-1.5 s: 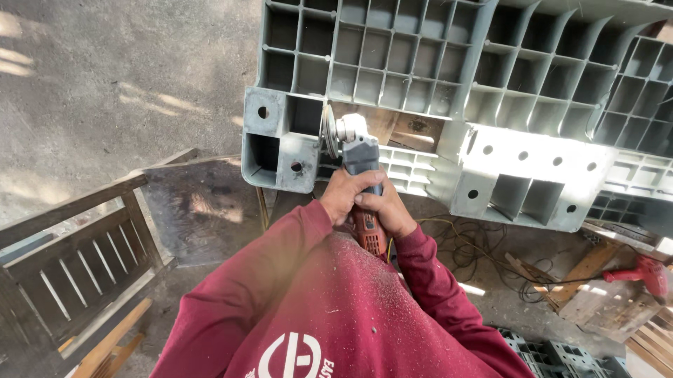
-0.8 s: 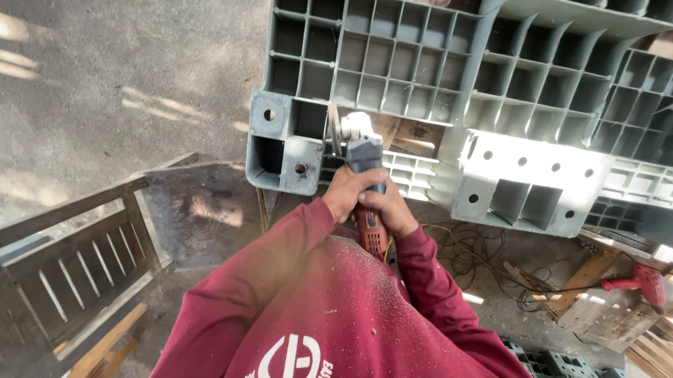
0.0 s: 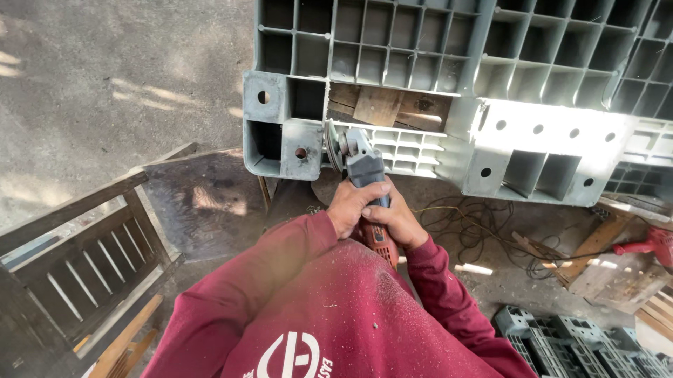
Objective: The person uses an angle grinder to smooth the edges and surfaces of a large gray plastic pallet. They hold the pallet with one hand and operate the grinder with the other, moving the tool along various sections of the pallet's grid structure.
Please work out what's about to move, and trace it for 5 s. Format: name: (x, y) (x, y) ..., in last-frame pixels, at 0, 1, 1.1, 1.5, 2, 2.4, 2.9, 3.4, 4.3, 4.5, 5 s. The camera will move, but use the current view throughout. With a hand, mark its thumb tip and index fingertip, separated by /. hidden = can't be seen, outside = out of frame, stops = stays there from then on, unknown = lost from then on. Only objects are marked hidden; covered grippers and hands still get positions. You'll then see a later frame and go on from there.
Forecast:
orange and gray angle grinder: (368, 180) (368, 182) (367, 178) (365, 159) (367, 161) (368, 158) (367, 145) (368, 153) (367, 174) (365, 175) (368, 151)
left hand: (382, 188)/(384, 185) (384, 184)/(386, 181) (382, 182)/(385, 182) (381, 173)/(383, 178) (384, 164)/(385, 165) (383, 158)/(385, 158) (383, 160)/(383, 159) (383, 157)/(384, 161) (384, 183)/(382, 180) (382, 181)/(383, 181) (383, 159)/(381, 169)
right hand: (367, 213)/(365, 180) (366, 209)/(363, 173) (366, 207)/(364, 172) (366, 195)/(365, 171) (366, 190)/(364, 162) (367, 184)/(366, 160) (365, 183)/(364, 162) (368, 181)/(365, 159) (368, 208)/(365, 173) (366, 204)/(363, 175) (369, 182)/(360, 171)

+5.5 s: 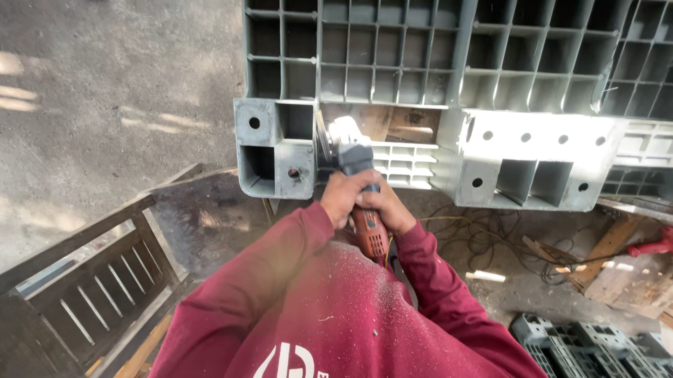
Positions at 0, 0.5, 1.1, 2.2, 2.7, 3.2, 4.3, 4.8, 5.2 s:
orange and gray angle grinder: (357, 167) (354, 174) (354, 164) (359, 189) (355, 164) (353, 153) (356, 164) (356, 176) (357, 187)
left hand: (373, 171)/(374, 179) (371, 178)/(371, 184) (370, 168)/(371, 177) (374, 195)/(377, 199) (372, 165)/(374, 169) (368, 162)/(370, 166) (370, 171)/(370, 176) (370, 180)/(371, 186) (373, 192)/(375, 194)
right hand: (360, 194)/(354, 179) (358, 201)/(351, 187) (356, 192)/(350, 182) (360, 218)/(358, 193) (356, 193)/(354, 170) (355, 186)/(354, 165) (359, 195)/(354, 175) (358, 206)/(354, 184) (362, 216)/(357, 192)

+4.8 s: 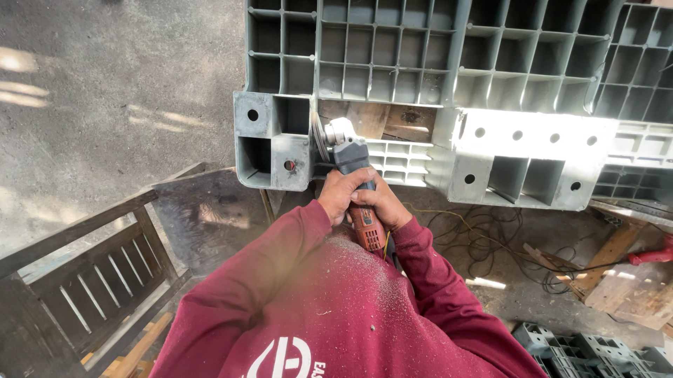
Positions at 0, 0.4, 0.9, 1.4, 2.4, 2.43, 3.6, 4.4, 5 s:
orange and gray angle grinder: (353, 166) (355, 178) (354, 140) (355, 174) (353, 153) (353, 155) (365, 185) (358, 178) (359, 168)
left hand: (367, 170)/(369, 177) (370, 182)/(372, 185) (369, 140)/(366, 154) (370, 177)/(372, 181) (369, 167)/(370, 176) (369, 167)/(370, 175) (378, 192)/(380, 191) (372, 178)/(375, 183) (373, 168)/(375, 170)
right hand: (354, 194)/(352, 175) (358, 205)/(355, 184) (358, 165)/(354, 149) (357, 200)/(354, 180) (356, 189)/(357, 173) (355, 189)/(355, 171) (366, 215)/(363, 182) (358, 203)/(356, 175) (359, 195)/(358, 177)

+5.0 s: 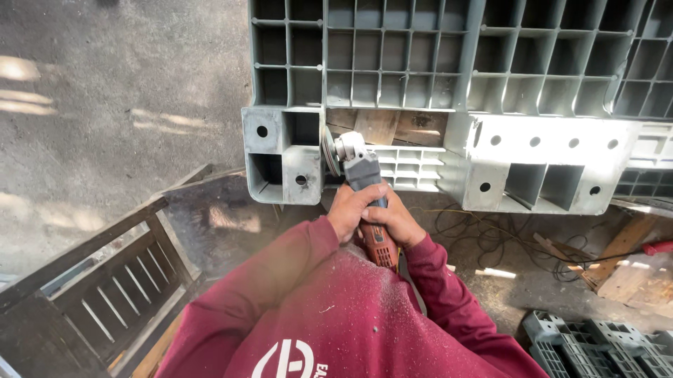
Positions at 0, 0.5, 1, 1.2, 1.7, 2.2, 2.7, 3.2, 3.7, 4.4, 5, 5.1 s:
orange and gray angle grinder: (365, 182) (363, 177) (366, 182) (366, 161) (366, 190) (362, 200) (406, 180) (410, 172) (402, 163) stops
left hand: (379, 183)/(381, 184) (380, 181)/(381, 183) (385, 184)/(383, 184) (382, 167)/(381, 175) (385, 196)/(385, 200) (380, 204)/(383, 201) (414, 195)/(427, 181) (421, 183)/(428, 187) (408, 176)/(413, 178) stops
right hand: (366, 209)/(364, 189) (366, 204)/(362, 182) (373, 209)/(359, 196) (373, 190)/(365, 177) (375, 219)/(361, 198) (373, 228)/(365, 207) (400, 216)/(422, 186) (386, 210)/(397, 185) (371, 202)/(401, 175) (375, 200)/(397, 184) (374, 198)/(400, 178) (375, 198)/(400, 178)

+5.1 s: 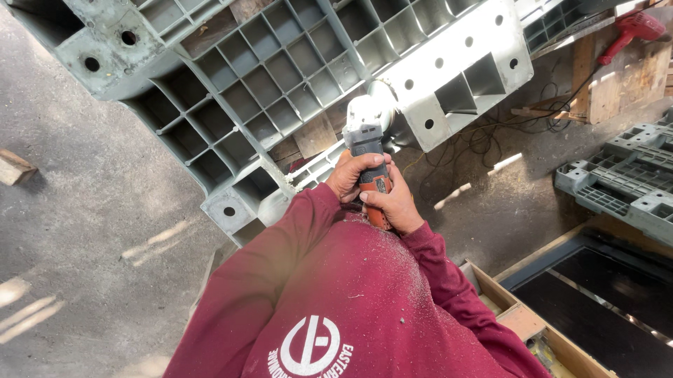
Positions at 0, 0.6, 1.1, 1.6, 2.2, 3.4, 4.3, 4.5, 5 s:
right hand: (366, 195)/(374, 164) (366, 197)/(375, 168) (366, 198)/(375, 169) (366, 198)/(374, 170) (366, 200)/(374, 170) (367, 201)/(375, 173) (368, 204)/(378, 176) stops

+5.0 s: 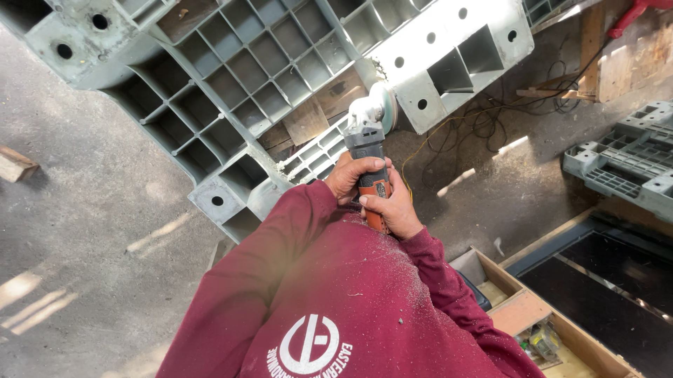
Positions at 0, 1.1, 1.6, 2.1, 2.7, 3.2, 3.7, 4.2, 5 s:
orange and gray angle grinder: (368, 154) (363, 139) (367, 147) (364, 135) (369, 144) (367, 147) (365, 136) (368, 143) (372, 148)
left hand: (377, 162)/(386, 161) (371, 144)/(378, 141) (378, 156)/(385, 152) (377, 142)/(382, 141) (381, 150)/(386, 148) (377, 152)/(382, 147) (375, 142)/(382, 142) (378, 149)/(384, 146) (381, 153)/(389, 153)
right hand: (364, 197)/(373, 173) (360, 182)/(367, 154) (366, 194)/(372, 166) (362, 183)/(368, 155) (368, 189)/(374, 160) (363, 192)/(374, 151) (363, 182)/(369, 150) (367, 188)/(374, 160) (369, 193)/(376, 163)

